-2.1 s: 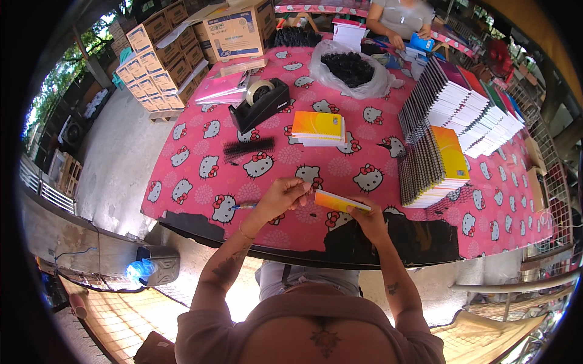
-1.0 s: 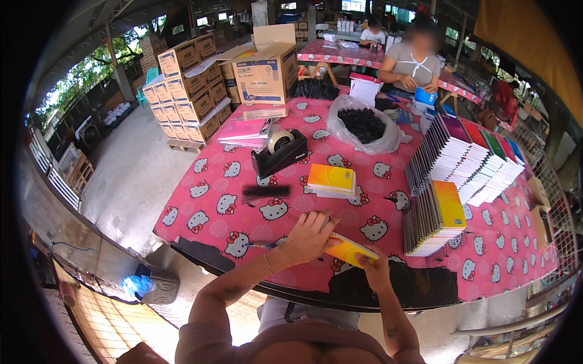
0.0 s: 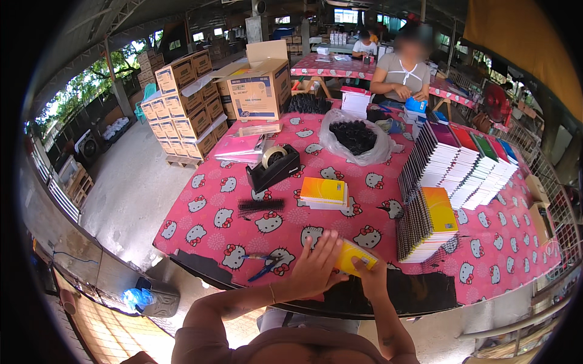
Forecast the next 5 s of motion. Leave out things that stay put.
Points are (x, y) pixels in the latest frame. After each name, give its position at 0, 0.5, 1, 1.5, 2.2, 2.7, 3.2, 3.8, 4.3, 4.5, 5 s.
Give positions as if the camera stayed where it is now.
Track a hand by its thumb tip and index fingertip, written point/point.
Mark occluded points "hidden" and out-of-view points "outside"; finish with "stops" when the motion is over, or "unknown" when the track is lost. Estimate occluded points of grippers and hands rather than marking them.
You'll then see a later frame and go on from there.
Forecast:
yellow-orange notebook: (352, 258) (343, 255) (340, 253) (335, 253) (339, 254) (350, 259) (448, 192) (442, 206) stops
yellow-orange notebook: (322, 189) (322, 189) (322, 189) (322, 189) (322, 189) (322, 189) (322, 189) (329, 188) (351, 256) (350, 256) (346, 255)
black spiral binding coil: (332, 241) (343, 245) (344, 243) (338, 245) (341, 249) (399, 225) (464, 188) (429, 208) stops
black spiral binding coil: hidden hidden hidden hidden hidden hidden hidden hidden hidden (262, 204) (310, 240)
left hand: (348, 276)/(339, 240) (345, 294)/(344, 258) (355, 292)/(356, 257) (351, 282)/(355, 254) (354, 259)/(355, 253) (349, 260)/(354, 252) (446, 183)/(453, 170) (331, 189)/(334, 180) (343, 249)/(349, 242) (276, 205)/(277, 195) (311, 241)/(313, 235)
right hand: (353, 258)/(356, 250) (346, 260)/(343, 255) (348, 256)/(345, 250) (345, 257)/(343, 250) (364, 257)/(361, 253) (364, 257)/(368, 251) (458, 209)/(461, 189) (417, 250)/(427, 230) (360, 262)/(367, 244) (362, 261)/(367, 249) (352, 259)/(350, 249)

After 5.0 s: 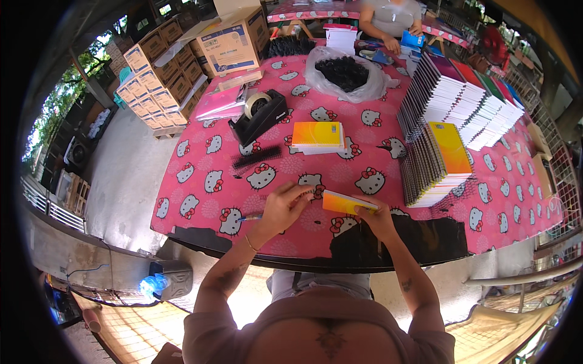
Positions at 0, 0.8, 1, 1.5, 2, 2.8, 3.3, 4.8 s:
yellow-orange notebook: (349, 204) (348, 212) (347, 210) (347, 211) (346, 215) (347, 218) (350, 215) (350, 211)
black spiral binding coil: (307, 193) (315, 199) (314, 199) (315, 200) (321, 203) hidden hidden (358, 209)
left hand: (308, 194)/(310, 187) (325, 199)/(326, 190) (323, 203)/(326, 193) (323, 201)/(323, 196) (327, 206)/(327, 196) (349, 225)/(337, 188) (352, 225)/(340, 186) (357, 213)/(359, 200)
right hand: (355, 208)/(352, 196) (356, 214)/(351, 206) (355, 214)/(351, 205) (354, 216)/(350, 207) (354, 217)/(350, 208) (349, 217)/(347, 206) (346, 214)/(344, 205) (352, 212)/(354, 200)

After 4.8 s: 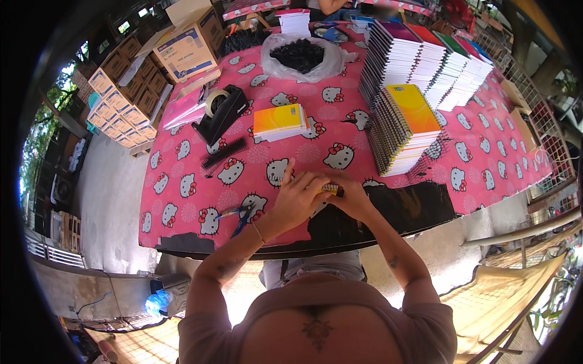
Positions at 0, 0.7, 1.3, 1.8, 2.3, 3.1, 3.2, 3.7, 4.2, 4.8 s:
yellow-orange notebook: (321, 190) (320, 194) (417, 88) (415, 108) stops
yellow-orange notebook: (277, 118) (277, 118) (277, 118) (277, 118) (289, 136) (311, 164) (321, 181) (320, 178) (315, 180) (314, 182)
black spiral binding coil: (328, 187) (328, 188) (400, 94) (401, 110) stops
black spiral binding coil: hidden hidden hidden hidden hidden hidden hidden hidden (222, 154) (276, 181)
left hand: (327, 191)/(327, 177) (323, 191)/(322, 184) (399, 109)/(411, 104) (334, 112)/(339, 102) (289, 136)/(291, 132) (297, 164)/(306, 153) (301, 176)/(310, 161) (261, 160)/(258, 139) (235, 154)/(232, 148) (279, 185)/(279, 174)
right hand: (324, 191)/(324, 178) (336, 191)/(338, 185) (430, 135)/(440, 114) (468, 153)/(480, 136) (341, 175)/(344, 152) (332, 176)/(338, 154) (327, 182)/(331, 161) (327, 183)/(326, 172) (324, 183)/(319, 174) (323, 187)/(318, 178)

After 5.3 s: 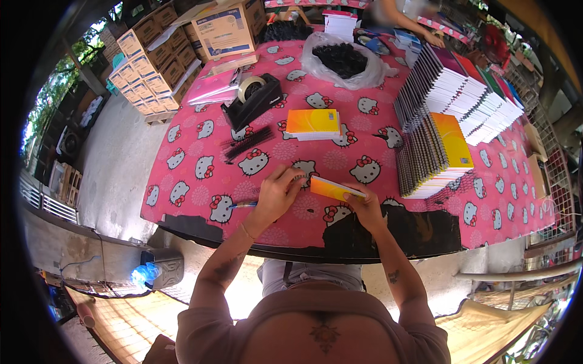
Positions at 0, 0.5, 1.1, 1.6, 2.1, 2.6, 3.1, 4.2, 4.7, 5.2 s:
yellow-orange notebook: (337, 189) (344, 193) (342, 200) (333, 195) (335, 192) (339, 194) (340, 196) (460, 121) (453, 139) (453, 139)
yellow-orange notebook: (312, 121) (312, 121) (312, 121) (312, 121) (312, 121) (312, 121) (312, 121) (312, 121) (322, 121) (335, 148)
black spiral binding coil: (300, 178) (297, 165) (337, 187) (334, 184) (338, 183) (347, 189) (350, 190) (482, 119) (441, 139) (441, 139)
left hand: (300, 180)/(302, 171) (333, 204)/(325, 169) (339, 225)/(335, 185) (351, 240)/(350, 200) (356, 240)/(355, 199) (342, 194)/(342, 183) (345, 193)/(347, 186) (458, 109)/(462, 99) (331, 116)/(331, 109) (323, 153)/(324, 148)
right hand: (345, 196)/(341, 186) (350, 195)/(350, 185) (348, 200)/(352, 185) (346, 196)/(347, 176) (346, 196)/(348, 176) (342, 199)/(343, 185) (361, 198)/(359, 185) (476, 141)/(477, 121) (476, 142)/(484, 126) (370, 180)/(380, 160)

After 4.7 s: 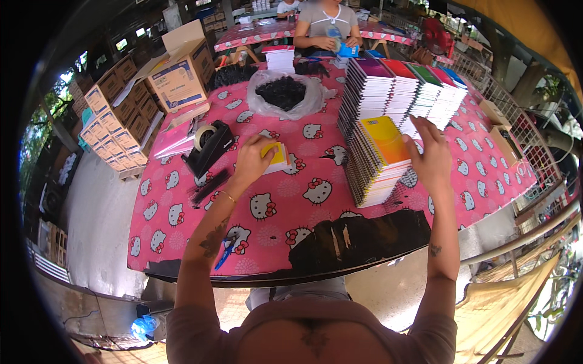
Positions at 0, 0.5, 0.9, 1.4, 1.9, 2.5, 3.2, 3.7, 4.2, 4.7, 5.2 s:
yellow-orange notebook: (270, 155) (286, 177) (304, 216) (301, 217) (300, 218) (295, 219) (295, 224) (287, 223) (296, 221) (303, 221) (311, 224)
black spiral binding coil: hidden hidden (206, 185) (257, 215) (261, 214) (277, 204) (275, 209) (281, 213) (292, 214) (310, 216) (313, 213)
left hand: (276, 149)/(275, 142) (273, 183)/(274, 179) (217, 181)/(211, 176) (263, 217)/(264, 208) (268, 216)/(265, 208) (282, 215)/(270, 192) (293, 243)/(281, 212) (306, 260)/(299, 228) (313, 240)/(307, 211) (305, 221)/(306, 214) (306, 221)/(308, 211)
right hand: (410, 135)/(415, 118) (318, 198)/(322, 177) (309, 217)/(315, 207) (306, 220)/(305, 213) (306, 221)/(302, 214) (300, 218)/(297, 208) (297, 222)/(293, 213) (294, 225)/(291, 216) (304, 227)/(301, 219) (323, 220)/(318, 213) (324, 214)/(330, 205)

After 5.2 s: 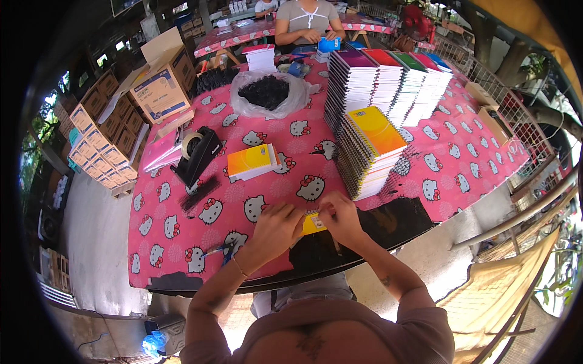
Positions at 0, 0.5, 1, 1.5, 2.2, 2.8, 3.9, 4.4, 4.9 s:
yellow-orange notebook: (307, 223) (377, 129) stops
yellow-orange notebook: (250, 159) (250, 159) (248, 158) (295, 213) (295, 214) (296, 213) (302, 221) (291, 220) (303, 223)
black spiral binding coil: (308, 212) (361, 133) stops
black spiral binding coil: hidden hidden hidden (195, 194) (257, 213) (258, 206) (292, 211) (290, 210) (308, 218)
left hand: (302, 220)/(303, 210) (360, 142)/(369, 134) (246, 176)/(249, 167) (210, 190)/(204, 182) (258, 218)/(259, 209) (260, 208)/(259, 203) (294, 230)/(272, 197) (313, 260)/(302, 226) (303, 230)/(297, 202)
right hand: (319, 212)/(324, 201) (389, 150)/(401, 130) (379, 194)/(382, 182) (305, 212)/(307, 204) (303, 215)/(298, 208) (304, 215)/(299, 208) (303, 220)/(299, 211) (301, 219)/(298, 211) (304, 227)/(300, 220)

